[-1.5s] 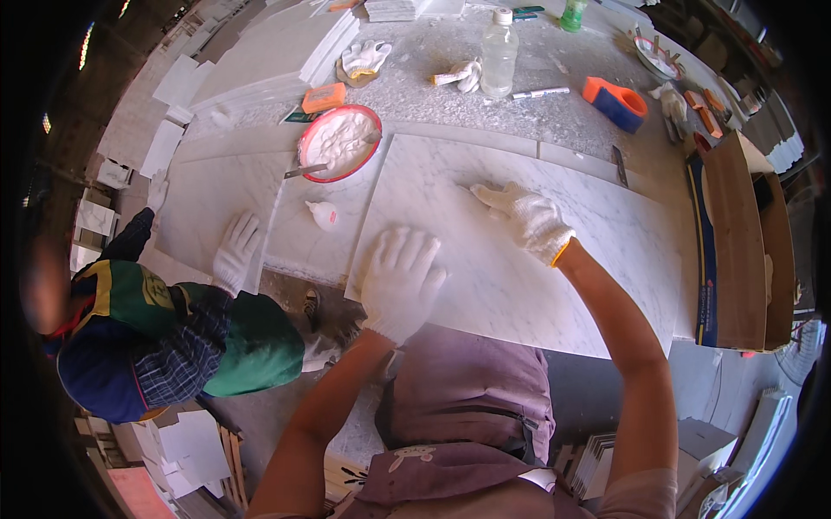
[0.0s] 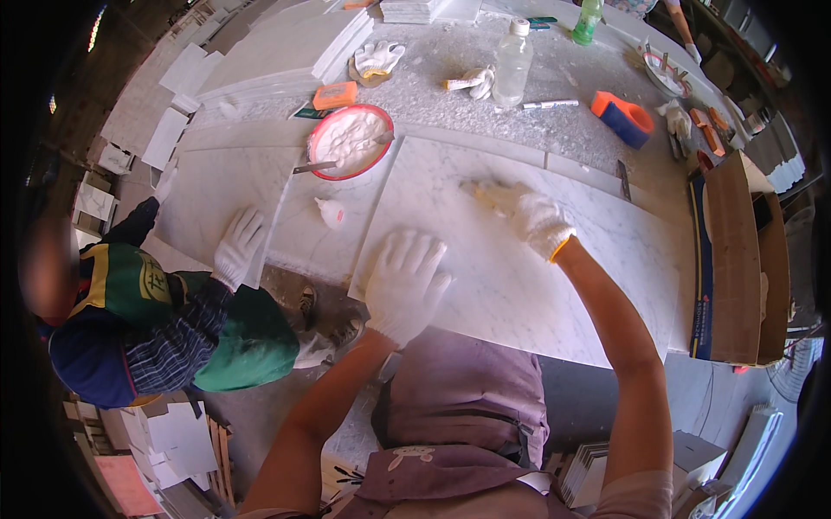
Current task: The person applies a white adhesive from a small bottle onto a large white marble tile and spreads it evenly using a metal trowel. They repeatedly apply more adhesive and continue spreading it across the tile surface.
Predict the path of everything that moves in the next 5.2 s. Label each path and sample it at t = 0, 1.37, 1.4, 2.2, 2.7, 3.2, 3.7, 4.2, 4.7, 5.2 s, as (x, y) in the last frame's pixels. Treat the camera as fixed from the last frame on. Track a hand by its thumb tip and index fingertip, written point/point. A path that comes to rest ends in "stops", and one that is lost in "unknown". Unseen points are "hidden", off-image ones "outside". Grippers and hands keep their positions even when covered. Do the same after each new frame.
thin metal scraper blade: (475, 189) (656, 329) (657, 328) (641, 331) (647, 327) (654, 323) (661, 318) (583, 314) (578, 305) (553, 311)
left hand: (445, 277)/(440, 245) (525, 257)/(526, 217) (527, 258)/(526, 217) (459, 230)/(454, 196) (513, 266)/(503, 222) (535, 292)/(538, 257) (555, 422)/(575, 388) (476, 338)/(485, 318) (484, 342)/(492, 320) (484, 342)/(490, 321)
right hand: (498, 207)/(491, 188) (652, 337)/(648, 330) (652, 336)/(648, 329) (650, 329)/(646, 319) (649, 328)/(648, 314) (648, 331)/(648, 313) (644, 333)/(642, 316) (589, 342)/(598, 313) (582, 336)/(582, 309) (569, 333)/(563, 302)

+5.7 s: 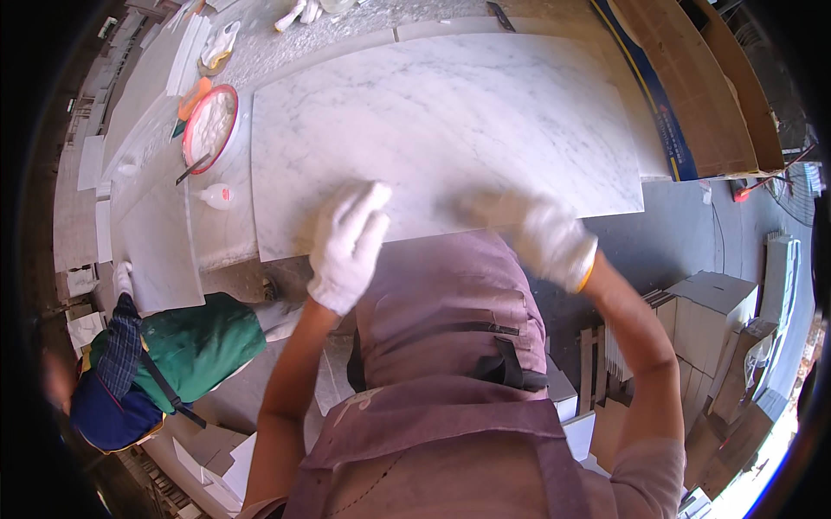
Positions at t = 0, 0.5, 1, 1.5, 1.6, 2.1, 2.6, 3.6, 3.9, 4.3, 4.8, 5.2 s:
thin metal scraper blade: (478, 205) (607, 277) (548, 246) (630, 177) (639, 161) (660, 169) (684, 208) (620, 158) (621, 163) (624, 163) (630, 152) (621, 159)
left hand: (380, 212)/(381, 190) (523, 259)/(529, 230) (492, 267)/(498, 215) (436, 124)/(435, 86) (444, 92)/(435, 52) (602, 125)/(606, 92) (588, 262)/(598, 234) (515, 97)/(507, 56) (615, 96)/(604, 61) (452, 70)/(426, 36) (449, 117)/(422, 76) (438, 148)/(419, 103)
right hand: (488, 232)/(458, 199) (601, 294)/(577, 287) (556, 263)/(539, 270) (619, 200)/(616, 191) (627, 182)/(632, 170) (647, 179)/(649, 169) (674, 220)/(668, 210) (618, 182)/(624, 171) (619, 185)/(627, 173) (615, 186)/(625, 177) (626, 174)/(627, 166) (614, 187)/(613, 176)

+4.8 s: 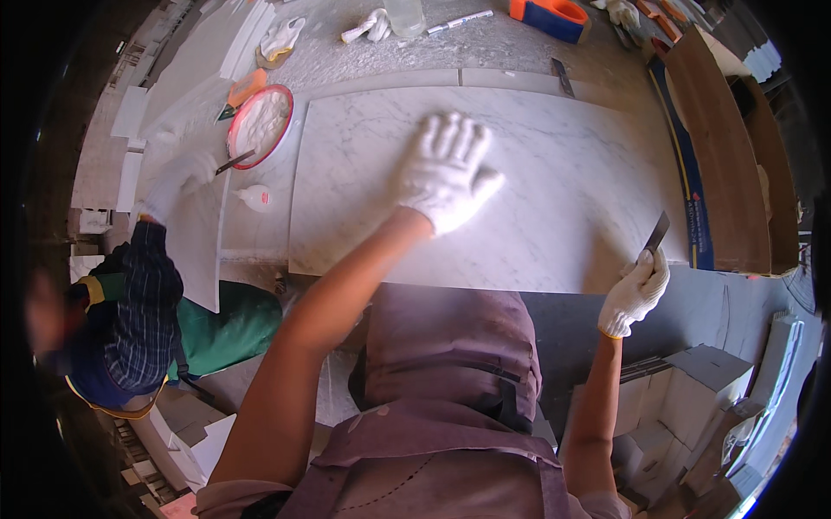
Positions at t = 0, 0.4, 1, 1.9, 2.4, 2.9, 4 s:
thin metal scraper blade: (656, 235) (646, 242) (594, 219) (555, 192) (470, 163) (450, 155) (438, 134)
left hand: (496, 173)/(477, 125) (480, 202)/(470, 152) (482, 239)/(479, 184) (471, 201)/(463, 153) (383, 233)/(376, 203) (373, 232)/(366, 206) (374, 232)/(367, 209)
right hand: (648, 255)/(650, 247) (633, 267)/(635, 256) (592, 252)/(594, 237) (561, 226)/(561, 204) (490, 187)/(479, 158) (468, 178)/(443, 150) (462, 151)/(443, 128)

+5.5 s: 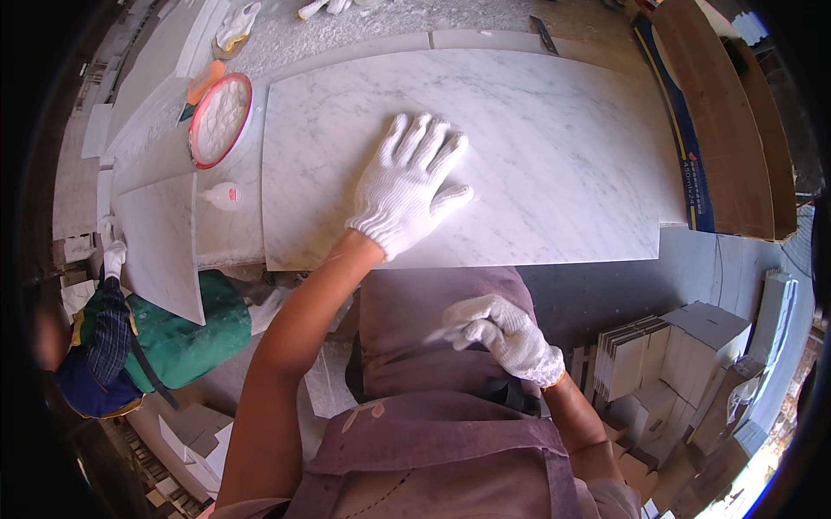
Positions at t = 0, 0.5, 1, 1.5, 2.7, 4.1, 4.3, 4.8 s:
thin metal scraper blade: (445, 332) (443, 296) (418, 181) hidden (240, 127) (296, 146) (387, 182) (478, 169)
small white glue bottle: (223, 196) (223, 196) (223, 196) (223, 196) (224, 203) (223, 200) (224, 195) (260, 180)
left hand: (463, 188)/(458, 134) (434, 270)/(433, 218) (367, 237)/(359, 210) (366, 239)/(361, 212) (250, 194)/(237, 191) (249, 190)/(233, 187) (245, 189)/(229, 186) (282, 174)/(272, 168)
right hand: (469, 327)/(454, 317) (473, 311)/(456, 294) (446, 186)/(445, 178) (428, 293)/(414, 278) (247, 125)/(242, 119) (315, 143)/(313, 138) (416, 188)/(412, 173) (507, 188)/(502, 169)

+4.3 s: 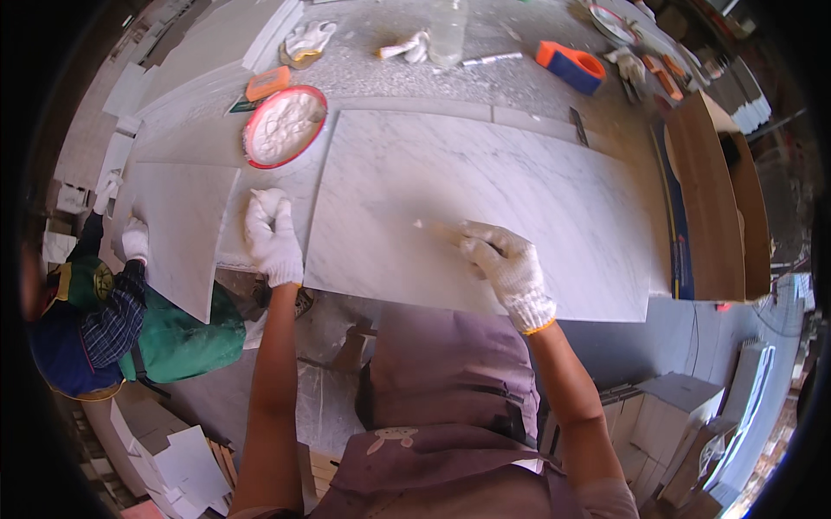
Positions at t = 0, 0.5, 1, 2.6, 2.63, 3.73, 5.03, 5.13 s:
thin metal scraper blade: (441, 231) (515, 234) (519, 215) (495, 209) (496, 210) (512, 248) stops
small white glue bottle: (269, 202) (336, 200) (379, 204) (380, 199) (380, 199) (438, 195) (465, 201) (464, 200)
left hand: (286, 203)/(269, 194) (343, 200)/(333, 191) (383, 202)/(370, 192) (385, 199)/(376, 190) (385, 199)/(376, 190) (424, 201)/(423, 175) (433, 201)/(453, 180) (433, 201)/(453, 180)
right hand: (468, 242)/(463, 228) (537, 253)/(533, 237) (539, 238)/(545, 216) (507, 234)/(502, 205) (507, 237)/(501, 208) (517, 282)/(521, 252) stops

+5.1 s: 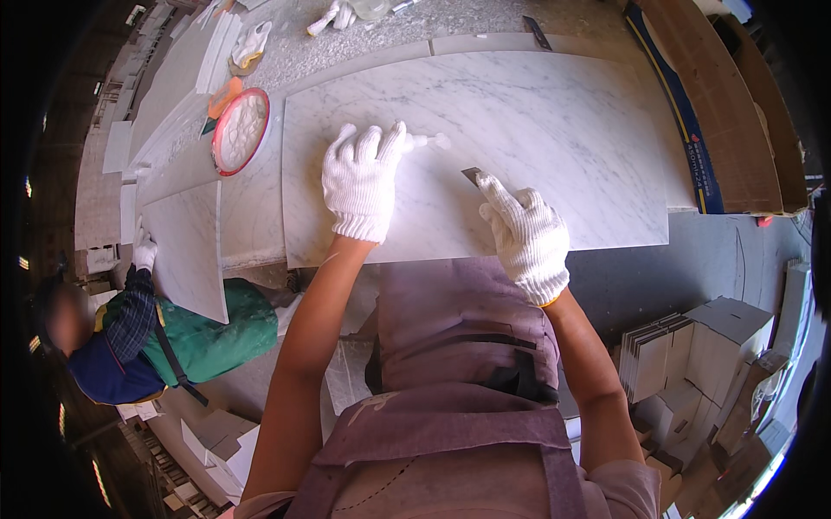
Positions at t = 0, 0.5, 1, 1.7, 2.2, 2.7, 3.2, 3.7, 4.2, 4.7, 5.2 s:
thin metal scraper blade: (474, 178) (488, 185) (315, 125) (251, 150) (236, 147) (411, 123) (428, 83) (426, 87) (414, 88) (419, 98) (420, 95)
small white glue bottle: (400, 143) (390, 146) (295, 203) (308, 219) (301, 214) (287, 212) (300, 200) (306, 184) (324, 137) (328, 135) (333, 131)
left hand: (386, 153)/(398, 125) (387, 155)/(378, 129) (307, 205)/(278, 198) (317, 215)/(310, 204) (310, 214)/(306, 205) (300, 208)/(273, 206) (319, 199)/(286, 194) (326, 184)/(303, 171) (340, 141)/(319, 125) (344, 140)/(322, 126) (347, 138)/(321, 123)
right hand: (490, 212)/(485, 178) (492, 208)/(498, 172) (328, 136)/(312, 111) (253, 153)/(252, 148) (234, 153)/(232, 147) (420, 132)/(406, 111) (436, 98)/(425, 75) (434, 104)/(425, 77) (423, 105)/(416, 82) (434, 120)/(421, 93) (431, 114)/(417, 89)

